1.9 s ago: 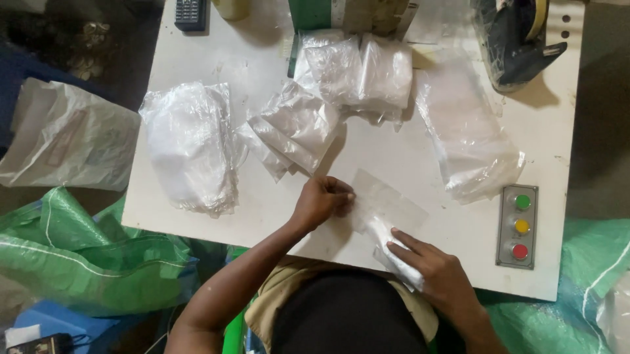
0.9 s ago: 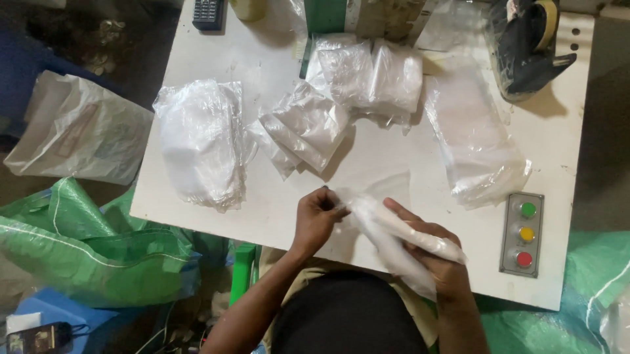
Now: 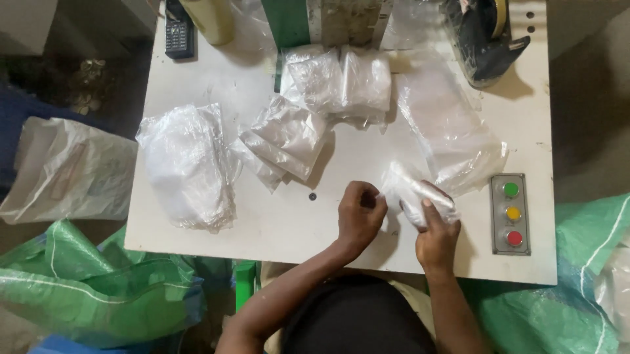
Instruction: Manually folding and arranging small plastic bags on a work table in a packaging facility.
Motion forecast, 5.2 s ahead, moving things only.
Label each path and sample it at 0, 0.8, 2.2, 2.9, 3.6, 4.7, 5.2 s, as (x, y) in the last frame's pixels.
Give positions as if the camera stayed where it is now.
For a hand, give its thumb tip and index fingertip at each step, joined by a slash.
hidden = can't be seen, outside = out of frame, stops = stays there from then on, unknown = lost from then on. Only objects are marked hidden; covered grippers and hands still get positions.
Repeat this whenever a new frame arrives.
bundle of clear plastic bags: (418, 197) (399, 174) (373, 180) (375, 230) (375, 253) (362, 177) (377, 189)
clear plastic wrapper bag: (406, 189) (397, 172) (373, 180) (375, 228) (375, 253) (362, 177) (377, 189)
left hand: (379, 197)/(375, 195) (409, 226)/(411, 229) (365, 185)/(368, 155) (364, 205)/(359, 191) (371, 224)/(363, 225) (373, 201)/(377, 198) (381, 204)/(379, 203)
right hand: (414, 206)/(420, 187) (414, 195)/(404, 195) (346, 168)/(361, 134) (377, 204)/(381, 187) (377, 223)/(385, 221) (517, 84)/(524, 92) (387, 196)/(393, 203)

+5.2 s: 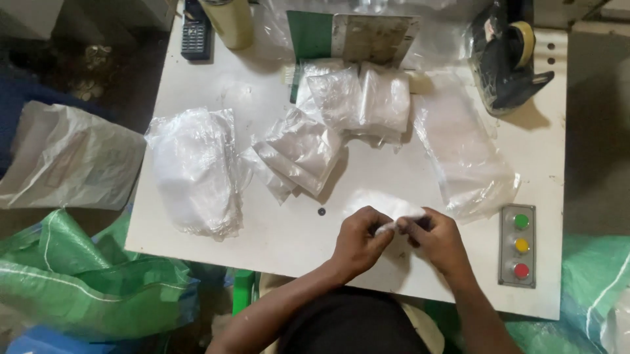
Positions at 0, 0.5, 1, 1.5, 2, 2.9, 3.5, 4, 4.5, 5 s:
bundle of clear plastic bags: (386, 209) (338, 134) (314, 136) stops
clear plastic wrapper bag: (386, 209) (338, 134) (314, 136) stops
bundle of clear plastic bags: (463, 155) (463, 155) (453, 152) (431, 193) (405, 203) (394, 198) (396, 230) (398, 228) (512, 244) (426, 246)
clear plastic wrapper bag: hidden hidden hidden hidden hidden hidden hidden (188, 178) (409, 226) (403, 212)
left hand: (391, 227)/(389, 226) (338, 214)/(338, 210) (339, 223)/(340, 224) (383, 203)/(365, 187) (394, 220)/(399, 216) (369, 206)/(345, 192) (333, 216)/(334, 197) (186, 198)/(184, 199) (385, 200)/(407, 212) (373, 192)/(370, 201)
right hand: (397, 219)/(402, 226) (338, 166)/(343, 134) (445, 137)/(494, 110) (421, 192)/(432, 191) (412, 235)/(408, 222) (388, 214)/(392, 205) (394, 233)/(396, 220) (404, 236)/(403, 221) (514, 256)/(529, 240) (455, 272)/(427, 237)

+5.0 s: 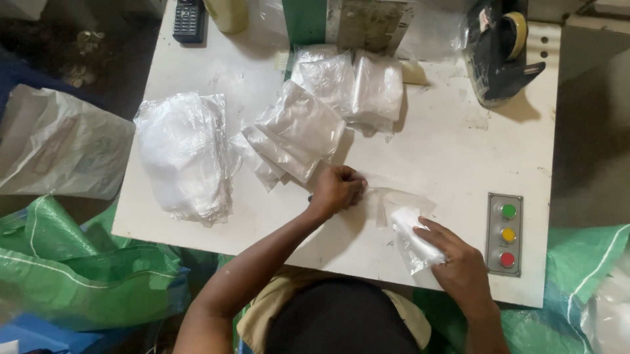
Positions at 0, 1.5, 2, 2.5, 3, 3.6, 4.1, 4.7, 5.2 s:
bundle of clear plastic bags: (415, 237) (389, 218) (405, 229) (413, 206) (388, 183) (380, 208) (371, 199) (381, 231) (373, 268)
clear plastic wrapper bag: (394, 202) (360, 211) (380, 211) (411, 188) (386, 180) (377, 207) (371, 199) (381, 231) (373, 268)
left hand: (365, 180)/(362, 189) (336, 216)/(330, 216) (374, 218)/(365, 215) (381, 207)/(403, 197) (417, 216)/(417, 213) (381, 220)/(385, 197) (384, 223)/(388, 188) (360, 212)/(360, 197) (374, 245)/(365, 242)
right hand: (443, 263)/(417, 227) (406, 236)/(385, 211) (405, 232)/(400, 226) (410, 223)/(409, 212) (410, 202)/(409, 207) (409, 204)/(398, 200) (406, 171)/(399, 141) (413, 225)/(415, 210) (383, 248)/(386, 246)

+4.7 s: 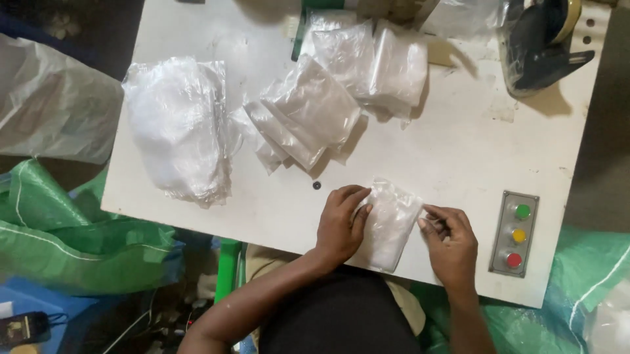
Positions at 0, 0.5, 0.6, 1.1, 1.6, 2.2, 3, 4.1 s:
bundle of clear plastic bags: (388, 226) (376, 262) (376, 261) (359, 189) (386, 177) (392, 158) (372, 136) (372, 136)
clear plastic wrapper bag: (388, 226) (376, 262) (376, 261) (359, 189) (386, 177) (392, 158) (372, 136) (372, 136)
bundle of clear plastic bags: hidden hidden hidden hidden hidden hidden outside (373, 218)
stack of clear plastic bags: hidden hidden hidden hidden hidden hidden (431, 4) (475, 139)
left hand: (367, 205)/(369, 189) (378, 239)/(369, 235) (382, 235)/(374, 228) (349, 206)/(344, 202) (390, 195)/(386, 198) (376, 161)/(374, 150) outside (389, 212)/(387, 185)
right hand: (422, 221)/(426, 206) (388, 243)/(390, 240) (388, 239)/(390, 239) outside/(614, 42) (527, 114)/(529, 117) (407, 192)/(409, 198) outside/(443, 11) (389, 218)/(397, 189)

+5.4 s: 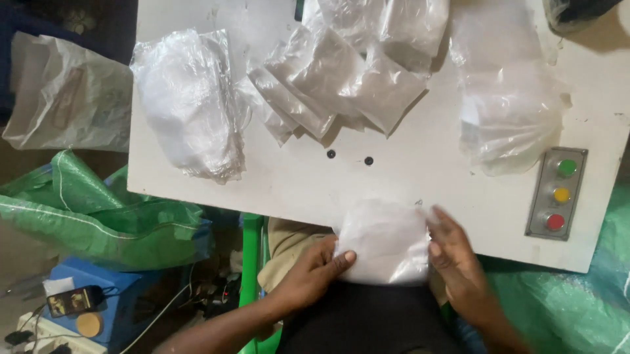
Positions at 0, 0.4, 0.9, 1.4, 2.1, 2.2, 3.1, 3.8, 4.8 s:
bundle of clear plastic bags: (384, 242) (369, 270) (374, 268) (405, 207) (423, 202) (435, 202) (425, 218) (491, 208) (451, 219)
clear plastic wrapper bag: hidden hidden hidden hidden (180, 109) (181, 121) (402, 177) (403, 191) (412, 175)
left hand: (355, 257)/(367, 252) (343, 245)/(342, 223) (383, 211)/(414, 232) (388, 191)/(407, 165) (184, 134)/(183, 136) (223, 140)/(228, 141) (375, 162)/(373, 169) (356, 176)/(359, 174) (377, 171)/(378, 169)
right hand: (431, 252)/(420, 228) (400, 289)/(356, 259) (385, 271)/(373, 255) (397, 222)/(427, 184) (428, 205)/(434, 189) (442, 204)/(453, 188) (419, 249)/(418, 211) (486, 215)/(496, 195) (454, 229)/(456, 215)

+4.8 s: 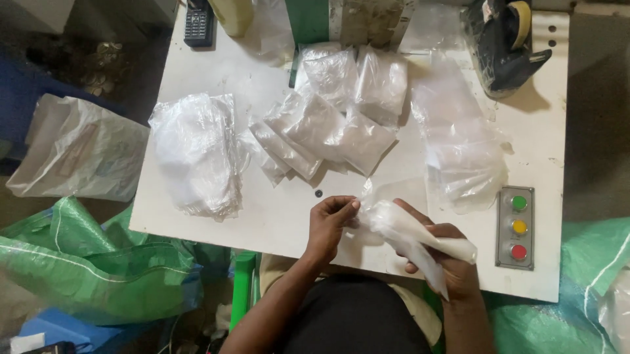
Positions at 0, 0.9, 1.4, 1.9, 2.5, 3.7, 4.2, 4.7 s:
bundle of clear plastic bags: (418, 239) (427, 209) (426, 179) (379, 220) (368, 205) (365, 255) (331, 203) (348, 189)
clear plastic wrapper bag: (386, 205) (410, 189) (427, 177) (374, 219) (368, 205) (365, 255) (331, 203) (348, 189)
left hand: (358, 204)/(359, 202) (386, 203)/(384, 200) (416, 236)/(418, 236) (372, 256)/(377, 223) (388, 230)/(392, 214) (358, 235)/(353, 229) (325, 217)/(322, 212) (358, 207)/(356, 212)
right hand: (422, 247)/(422, 235) (423, 217)/(420, 203) (436, 209)/(425, 206) (433, 209)/(435, 187) (436, 186)/(416, 166) (365, 235)/(369, 237) (566, 34)/(543, 49) (500, 121)/(494, 123)

